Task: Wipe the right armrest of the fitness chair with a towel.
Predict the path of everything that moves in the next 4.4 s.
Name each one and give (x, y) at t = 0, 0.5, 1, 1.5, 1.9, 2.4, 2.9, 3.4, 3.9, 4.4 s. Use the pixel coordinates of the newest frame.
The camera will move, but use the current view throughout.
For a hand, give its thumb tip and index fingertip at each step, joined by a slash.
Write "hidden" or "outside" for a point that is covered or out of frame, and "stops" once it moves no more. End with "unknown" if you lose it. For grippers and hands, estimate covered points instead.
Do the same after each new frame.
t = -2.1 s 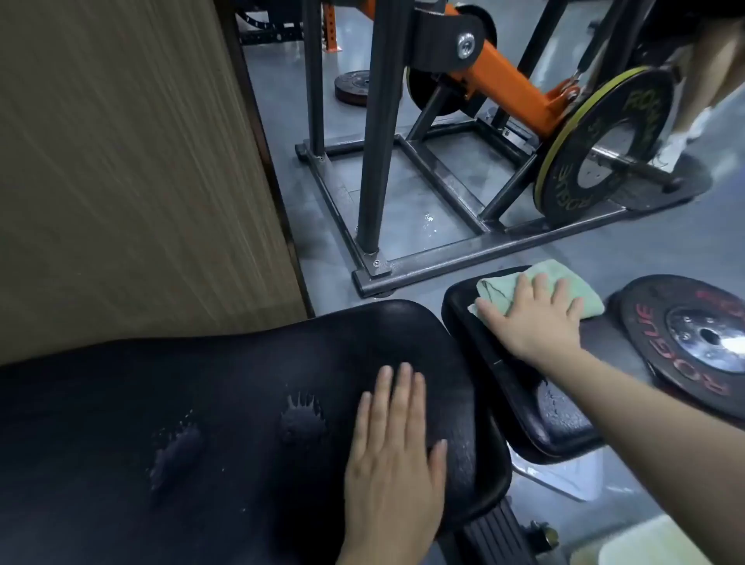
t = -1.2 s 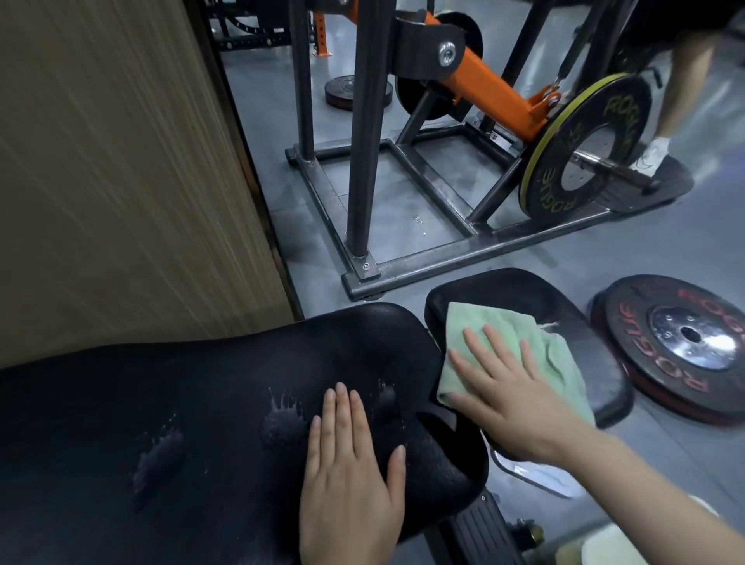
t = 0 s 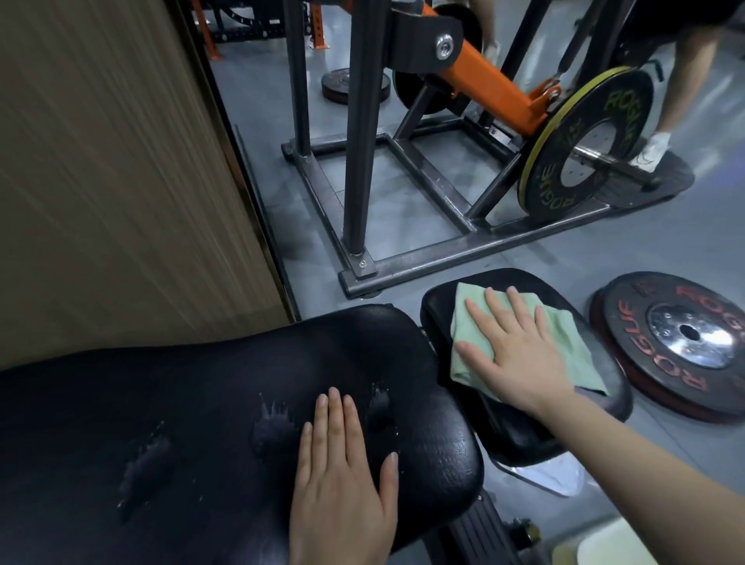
light green towel: (518, 344) (522, 359) (539, 358) (522, 348) (529, 342) (539, 339) (526, 324) (521, 318) (546, 338) (539, 367)
left hand: (387, 441)/(340, 405) (384, 449)/(337, 405) (424, 420)/(352, 343) (425, 420)/(351, 344) (426, 417)/(353, 346) (425, 417)/(353, 344) (427, 415)/(355, 353) (420, 414)/(352, 363) stops
right hand: (464, 342)/(467, 295) (463, 371)/(465, 315) (470, 345)/(497, 302) (466, 357)/(462, 304) (485, 361)/(470, 309) (488, 334)/(479, 297) (477, 321)/(472, 283) (477, 316)/(467, 279) (501, 333)/(494, 294) (499, 383)/(477, 338)

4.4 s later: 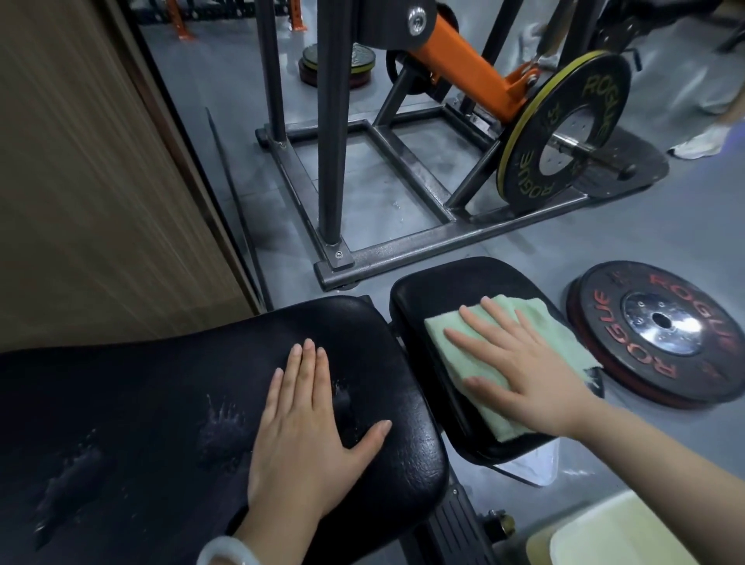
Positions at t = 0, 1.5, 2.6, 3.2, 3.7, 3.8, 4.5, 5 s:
light green towel: (509, 359) (528, 347) (457, 293) (437, 290) (435, 294) (435, 293) (435, 291) (450, 287)
left hand: (381, 413)/(313, 360) (381, 410)/(315, 357) (382, 413)/(316, 363) (383, 422)/(318, 363) (381, 432)/(318, 365) (382, 416)/(317, 364) stops
right hand: (467, 377)/(446, 329) (490, 359)/(470, 311) (410, 297)/(389, 271) (409, 294)/(383, 279) (423, 302)/(385, 286) (423, 302)/(384, 284) (432, 298)/(394, 274) (441, 292)/(406, 264)

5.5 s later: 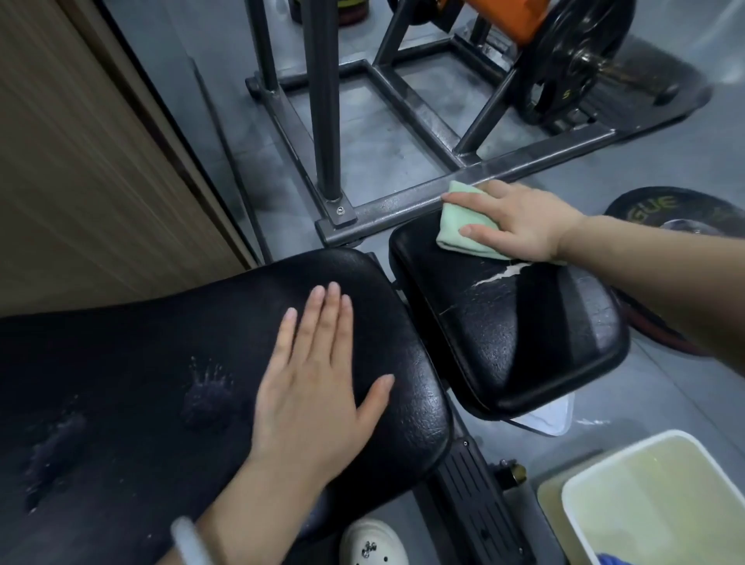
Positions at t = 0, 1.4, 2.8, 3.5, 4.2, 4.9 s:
light green towel: (483, 224) (554, 264) (570, 341) (583, 339) (561, 361) (588, 328)
left hand: (393, 368)/(336, 300) (510, 313)/(469, 248) (506, 312)/(466, 253) (504, 312)/(468, 251) (502, 308)/(467, 252) (509, 311)/(468, 246)
right hand: (465, 229)/(442, 191) (539, 242)/(560, 210) (545, 322)/(595, 296) (585, 306)/(636, 289) (536, 334)/(606, 316) (571, 326)/(573, 272)

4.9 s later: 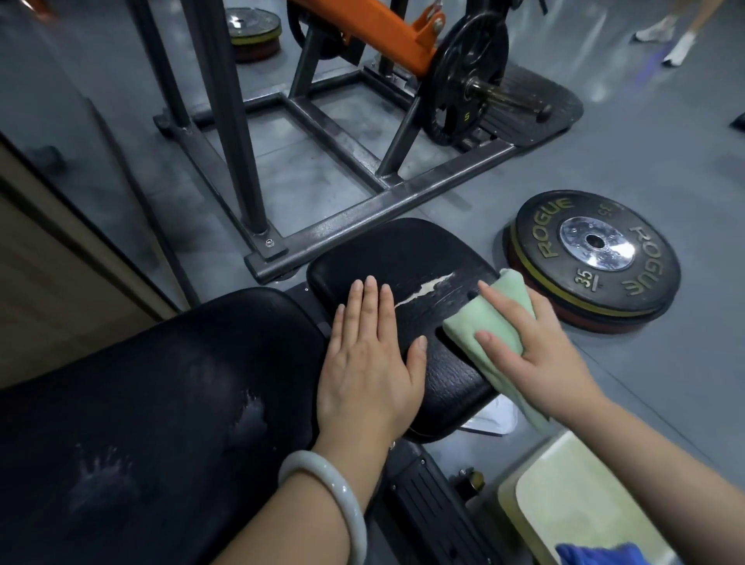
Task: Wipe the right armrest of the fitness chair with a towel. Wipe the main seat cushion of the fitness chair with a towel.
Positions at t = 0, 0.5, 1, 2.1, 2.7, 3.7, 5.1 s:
light green towel: (497, 335) (476, 279) (429, 245) (333, 289) (346, 284) (362, 318) (273, 336)
left hand: (421, 332)/(379, 272) (419, 332)/(381, 287) (416, 332)/(381, 287) (422, 337)/(399, 274) (378, 398)/(347, 324) (260, 492)/(209, 415) (263, 499)/(217, 409)
right hand: (481, 336)/(478, 283) (465, 291)/(433, 249) (419, 259)/(377, 230) (336, 270)/(300, 271) (320, 327)/(280, 273) (279, 322)/(303, 279) (237, 328)/(256, 279)

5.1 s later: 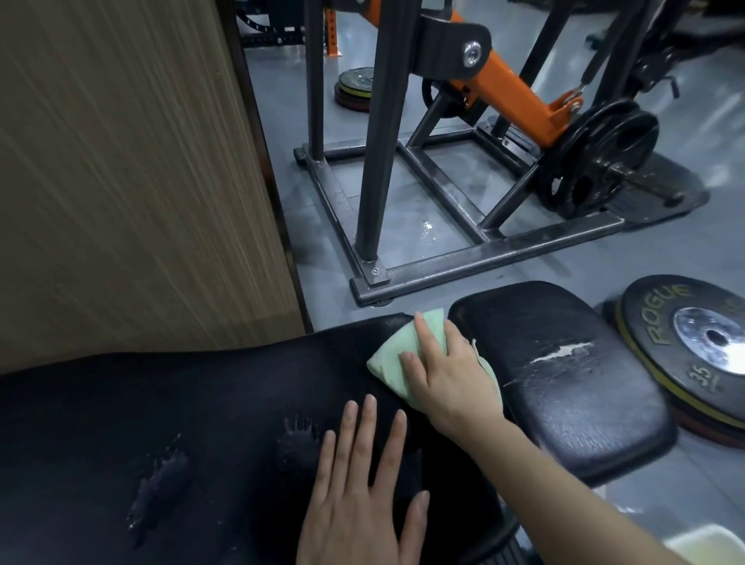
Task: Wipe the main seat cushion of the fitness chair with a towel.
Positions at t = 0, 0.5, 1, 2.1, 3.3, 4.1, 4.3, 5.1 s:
light green towel: (426, 361) (429, 365) (436, 373) (429, 373) (471, 471) (429, 389) (409, 349) (372, 381)
left hand: (418, 496)/(392, 409) (419, 498)/(394, 410) (420, 497)/(395, 410) (417, 492)/(393, 412) (420, 494)/(395, 413) (287, 493)/(256, 426) (292, 491)/(264, 429) (283, 491)/(259, 425)
right hand: (403, 347)/(415, 309) (407, 359)/(415, 317) (411, 368)/(419, 322) (414, 362)/(421, 319) (460, 478)/(478, 425) (380, 379)/(401, 334) (375, 339)/(384, 301) (331, 402)/(324, 338)

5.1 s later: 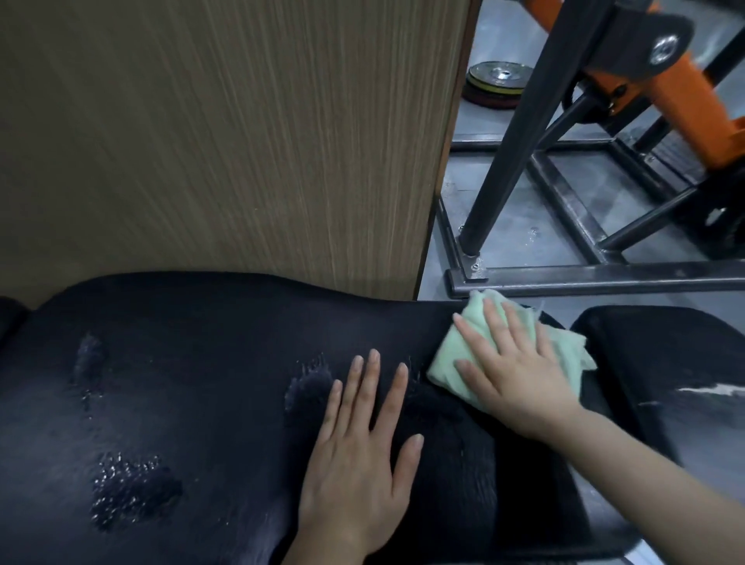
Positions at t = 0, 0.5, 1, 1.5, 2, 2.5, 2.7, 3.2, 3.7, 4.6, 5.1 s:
light green towel: (509, 355) (504, 391) (438, 383) (366, 384) (394, 362) (457, 348) (514, 359) (417, 327) (434, 343) (514, 344) (414, 327)
left hand: (413, 425)/(395, 365) (280, 388)/(241, 335) (260, 411)/(236, 378) (269, 412)/(236, 377) (272, 411)/(238, 375) (273, 411)/(239, 375) (274, 411)/(240, 378) (276, 409)/(240, 380) (272, 410)/(241, 381) (353, 390)/(328, 352) (404, 361)/(367, 329)
right hand: (472, 361)/(459, 306) (450, 368)/(471, 325) (378, 382)/(398, 336) (305, 393)/(324, 347) (337, 345)/(365, 301) (410, 352)/(416, 299) (487, 373)/(473, 320) (395, 343)/(374, 300) (425, 373)/(392, 323) (488, 337)/(475, 284) (370, 315)/(369, 277)

